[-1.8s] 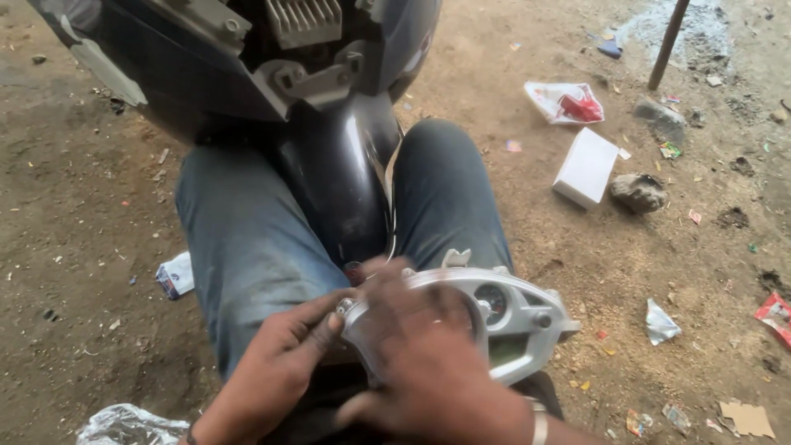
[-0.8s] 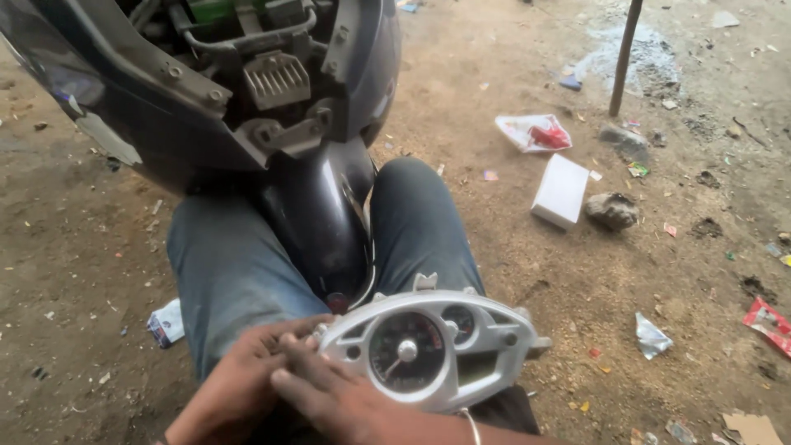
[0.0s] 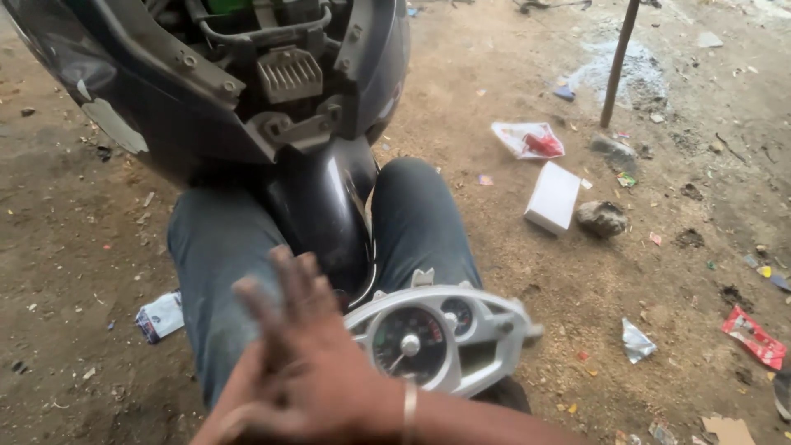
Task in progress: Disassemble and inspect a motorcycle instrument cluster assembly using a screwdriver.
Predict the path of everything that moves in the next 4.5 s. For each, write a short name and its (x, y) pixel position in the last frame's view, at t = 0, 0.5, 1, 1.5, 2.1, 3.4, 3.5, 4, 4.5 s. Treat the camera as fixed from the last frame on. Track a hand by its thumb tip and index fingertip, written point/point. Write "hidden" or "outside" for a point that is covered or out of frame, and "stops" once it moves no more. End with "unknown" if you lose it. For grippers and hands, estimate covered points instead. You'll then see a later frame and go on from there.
silver instrument cluster: (430, 341) (445, 328) (421, 340) (427, 336) (428, 334) (425, 332) (426, 334) (430, 335) (436, 328)
left hand: (300, 338)/(315, 309) (325, 349)/(340, 326) (328, 340)/(343, 325) outside/(284, 371) (339, 322)/(351, 320) (328, 326)/(344, 319) (331, 322)/(343, 321) (331, 327)/(342, 317) (319, 308)/(333, 305)
right hand: (244, 414)/(252, 283) (312, 332)/(338, 224) (418, 272)/(445, 209) (224, 444)/(211, 309) (437, 408)/(445, 326) (495, 429)/(485, 355) (503, 402)/(509, 334) (496, 395)/(494, 349) (558, 366)/(556, 358)

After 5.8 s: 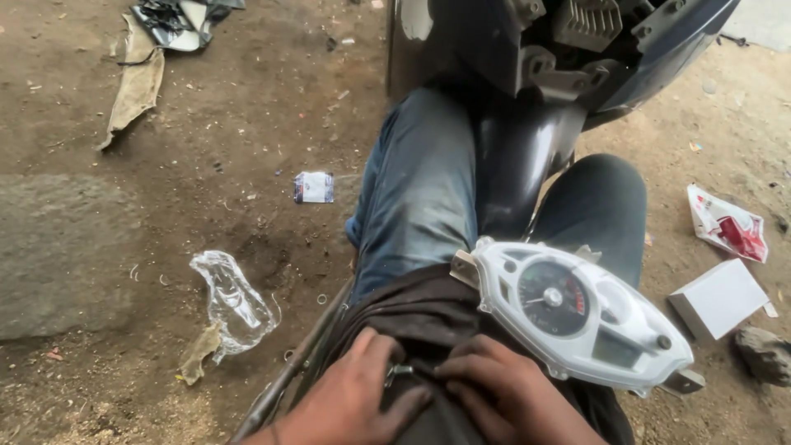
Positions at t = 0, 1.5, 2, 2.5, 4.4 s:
small metal screws: (397, 372) hidden hidden (447, 342) hidden
left hand: (421, 399)/(401, 350) (429, 366)/(403, 364) (418, 318)/(402, 345) (451, 313)/(474, 325) (574, 281)/(588, 272)
right hand: (455, 394)/(444, 375) outside unknown

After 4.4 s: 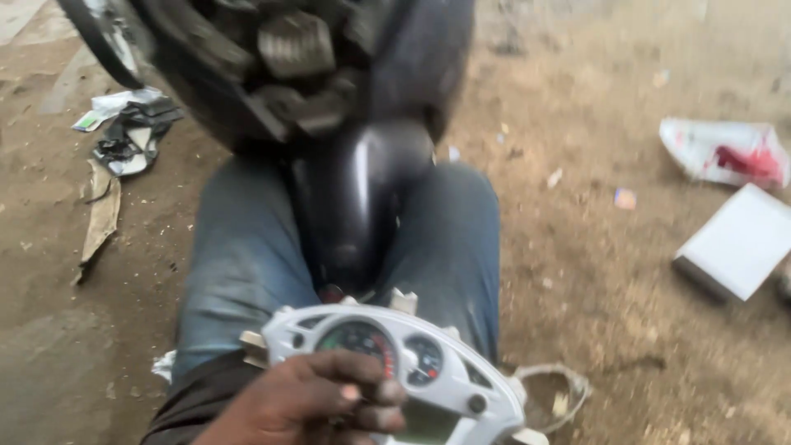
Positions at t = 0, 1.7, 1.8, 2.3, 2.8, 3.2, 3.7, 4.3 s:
silver instrument cluster: (398, 375) (398, 375) (398, 375) (398, 375) (398, 375) (398, 375) (398, 375) outside
left hand: (349, 390)/(380, 368) outside outside outside outside outside outside outside

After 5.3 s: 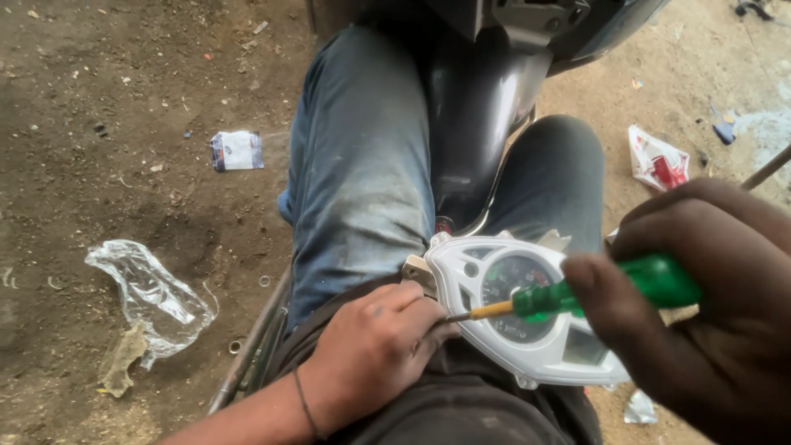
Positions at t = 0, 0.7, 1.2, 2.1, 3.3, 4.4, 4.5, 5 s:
silver instrument cluster: (534, 307) (485, 278) (474, 257) (466, 253) (456, 254) (467, 246) (455, 254) (463, 242)
green-handled screwdriver: (550, 300) (521, 308) (500, 310) (528, 290) (534, 300) (577, 275) (507, 277) (505, 275)
left hand: (453, 332)/(435, 325) (445, 330)/(451, 308) (437, 333)/(455, 297) (438, 341)/(450, 295) (432, 340)/(448, 290) stops
right hand: (577, 270)/(613, 271) (554, 362)/(557, 292) (544, 362)/(556, 298) (556, 335)/(587, 285) (558, 366)/(571, 280) (590, 344)/(572, 279) (532, 328)/(571, 270) (600, 336)/(589, 298)

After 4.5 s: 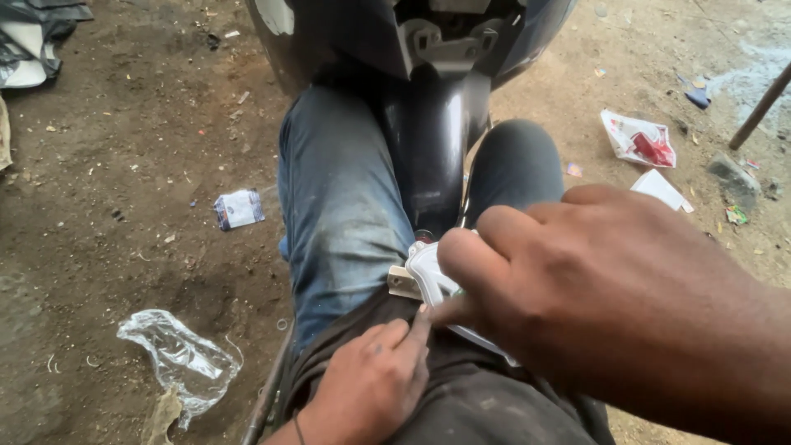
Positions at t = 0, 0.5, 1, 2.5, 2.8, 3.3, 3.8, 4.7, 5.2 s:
silver instrument cluster: (433, 278) (438, 266) (425, 270) (445, 263) (464, 300) (492, 340) (449, 269) (439, 302) (520, 284)
green-handled screwdriver: (457, 294) (453, 293) (449, 292) hidden hidden hidden hidden (440, 357) (446, 314)
left hand: (421, 360)/(427, 311) (423, 359)/(427, 312) (425, 356)/(427, 318) (478, 329)/(468, 301) (484, 342)/(485, 297) (492, 351)/(497, 313) (444, 321)/(466, 300) (458, 279)/(422, 260) (442, 269)/(421, 255)
right hand: (485, 336)/(512, 276) (521, 332)/(505, 302) (474, 342)/(503, 285) (554, 321)/(484, 301) (520, 348)/(541, 296) (491, 333)/(536, 288) (497, 328)/(503, 302) (448, 419)/(432, 352) (432, 328)/(419, 242)

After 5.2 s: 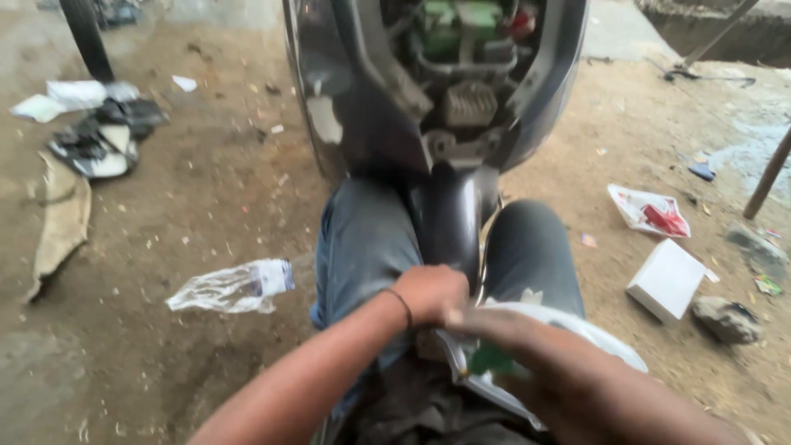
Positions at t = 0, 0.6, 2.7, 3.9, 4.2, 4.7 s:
silver instrument cluster: (544, 336) (579, 346) (524, 318) (566, 372) (568, 357) (568, 358)
green-handled screwdriver: (484, 360) (487, 332) (460, 318) (498, 334) (493, 352) (470, 343)
left hand: (472, 323)/(452, 311) (466, 328)/(450, 320) (458, 322)/(452, 321) (469, 327)/(456, 321) (467, 325)/(452, 323) (472, 333)/(451, 338)
right hand: (473, 372)/(461, 303) (480, 352)/(472, 305) (474, 322)/(467, 306) (486, 352)/(487, 298) (480, 365)/(473, 320) (455, 352)/(466, 310)

